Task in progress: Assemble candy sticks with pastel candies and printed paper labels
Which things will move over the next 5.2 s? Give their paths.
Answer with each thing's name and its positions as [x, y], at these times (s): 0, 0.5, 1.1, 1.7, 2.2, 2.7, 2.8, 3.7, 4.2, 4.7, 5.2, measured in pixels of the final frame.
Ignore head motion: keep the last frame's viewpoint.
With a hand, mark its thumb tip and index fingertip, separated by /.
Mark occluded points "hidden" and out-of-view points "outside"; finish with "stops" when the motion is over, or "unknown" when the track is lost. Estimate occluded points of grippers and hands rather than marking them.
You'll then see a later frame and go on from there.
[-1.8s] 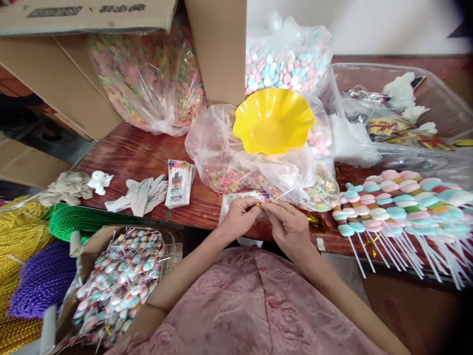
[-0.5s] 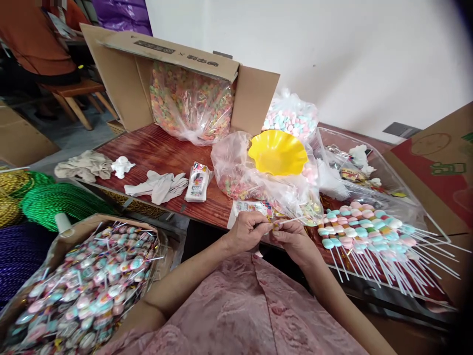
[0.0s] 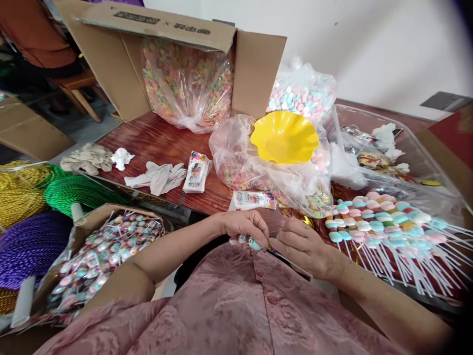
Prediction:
wrapped pastel candy stick with gold tie: [254, 244] [261, 220] [260, 202] [215, 235] hidden hidden hidden hidden hidden hidden hidden
left hand: [270, 252]/[267, 249] [265, 232]/[263, 229] [281, 185]/[287, 176] [201, 231]/[202, 238] [259, 210]/[260, 207] [262, 200]/[258, 205] [262, 200]/[259, 203] [259, 195]/[257, 199] [259, 196]/[256, 199] [259, 200]/[257, 201] [262, 208]/[268, 201]
right hand: [282, 253]/[265, 253] [275, 228]/[269, 229] [268, 210]/[266, 218] [219, 228]/[217, 239] [289, 222]/[281, 222] [460, 237]/[464, 231] [455, 232]/[463, 234] unknown

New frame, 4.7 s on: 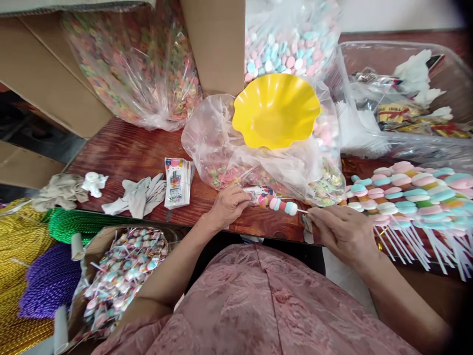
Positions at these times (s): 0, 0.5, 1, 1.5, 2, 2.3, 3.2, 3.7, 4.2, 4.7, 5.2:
pastel candy stick: [278, 204] [279, 212] [274, 210] [271, 215] [265, 218] [268, 215] [275, 204] [263, 228] [246, 248] [268, 240] [255, 214]
clear printed candy wrapper: [256, 194] [260, 204] [262, 208] [262, 213] [258, 217] [262, 215] [276, 204] [264, 228] [247, 248] [269, 241] [256, 214]
left hand: [252, 202]/[251, 202] [258, 211]/[263, 200] [274, 218]/[261, 210] [268, 218]/[260, 211] [253, 220]/[254, 219] [274, 235]/[265, 228] [281, 195]/[275, 198] [284, 212]/[273, 221] [273, 244]/[260, 250] [262, 239]/[259, 240] [261, 213]/[257, 224]
right hand: [315, 218]/[308, 215] [320, 223]/[309, 219] [309, 218]/[299, 220] [302, 222]/[298, 229] [297, 224]/[290, 228] [276, 227]/[269, 226] [284, 202]/[284, 193] [285, 197]/[280, 198] [273, 237]/[271, 240] [269, 235]/[274, 246] [300, 210]/[297, 213]

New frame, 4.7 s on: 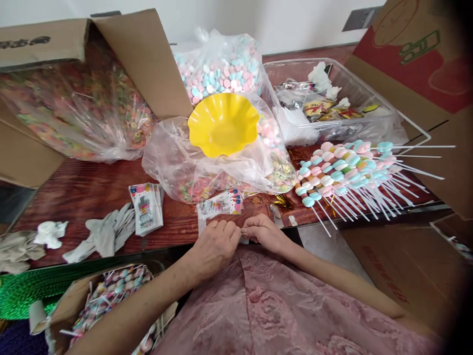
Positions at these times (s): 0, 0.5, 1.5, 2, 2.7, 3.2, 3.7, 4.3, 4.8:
pastel candy stick: [241, 237] [224, 216] [232, 223] [228, 212] [225, 208] [233, 208] [224, 254] [222, 251] [225, 261]
clear printed candy wrapper: [241, 237] [224, 216] [232, 223] [228, 213] [225, 208] [233, 208] [224, 254] [222, 251] [225, 261]
gold twist tie: hidden hidden [268, 183] [230, 210] [228, 207] [237, 205] [242, 239] [235, 250] hidden
left hand: [235, 237]/[233, 240] [228, 214]/[228, 225] [242, 209]/[240, 212] [235, 216]/[234, 224] [224, 205]/[223, 221] [239, 211]/[236, 225] [245, 254]/[242, 257] [232, 269]/[239, 259] [226, 282]/[242, 259]
right hand: [240, 231]/[247, 240] [265, 202]/[264, 206] [274, 187]/[268, 190] [237, 212]/[231, 211] [230, 216]/[233, 215] [241, 215]/[241, 220] [254, 246]/[246, 249] [243, 250]/[243, 250] [248, 263]/[236, 267]

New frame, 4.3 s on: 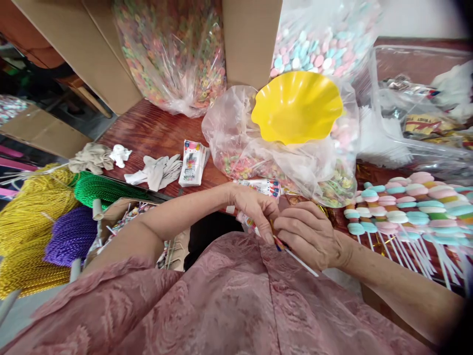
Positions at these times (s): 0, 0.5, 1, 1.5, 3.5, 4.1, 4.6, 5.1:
pastel candy stick: [260, 231] [261, 242] [256, 244] [261, 221] hidden hidden hidden hidden
clear printed candy wrapper: [260, 231] [261, 242] [256, 244] [261, 221] hidden hidden hidden hidden
clear printed candy wrapper: hidden hidden hidden hidden [257, 189] [270, 181] stops
left hand: [273, 253]/[275, 247] [260, 260]/[278, 249] [253, 262]/[268, 254] [260, 244]/[265, 232] [176, 227]/[177, 222] [262, 189]/[266, 189] [262, 194]/[264, 197] [261, 191]/[260, 193]
right hand: [284, 241]/[279, 240] [284, 255]/[269, 252] [279, 251]/[267, 252] [272, 225]/[271, 230] [267, 217]/[265, 222] outside unknown

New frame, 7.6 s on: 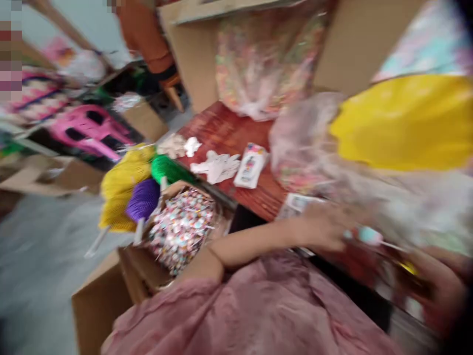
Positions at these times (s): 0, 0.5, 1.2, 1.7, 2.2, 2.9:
pastel candy stick: hidden [354, 225] [365, 247] [359, 233] [355, 232] [355, 227]
clear printed candy wrapper: hidden [328, 212] [340, 236] [344, 226] [347, 229] [355, 227]

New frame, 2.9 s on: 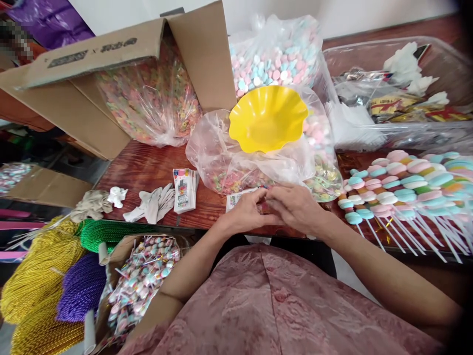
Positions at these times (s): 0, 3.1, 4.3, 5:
pastel candy stick: [264, 205] [250, 230] [256, 241] [254, 217]
clear printed candy wrapper: [264, 205] [250, 230] [256, 241] [254, 217]
right hand: [270, 200]/[271, 207] [263, 204]/[267, 213] [282, 231]/[274, 232] [324, 225]/[319, 227]

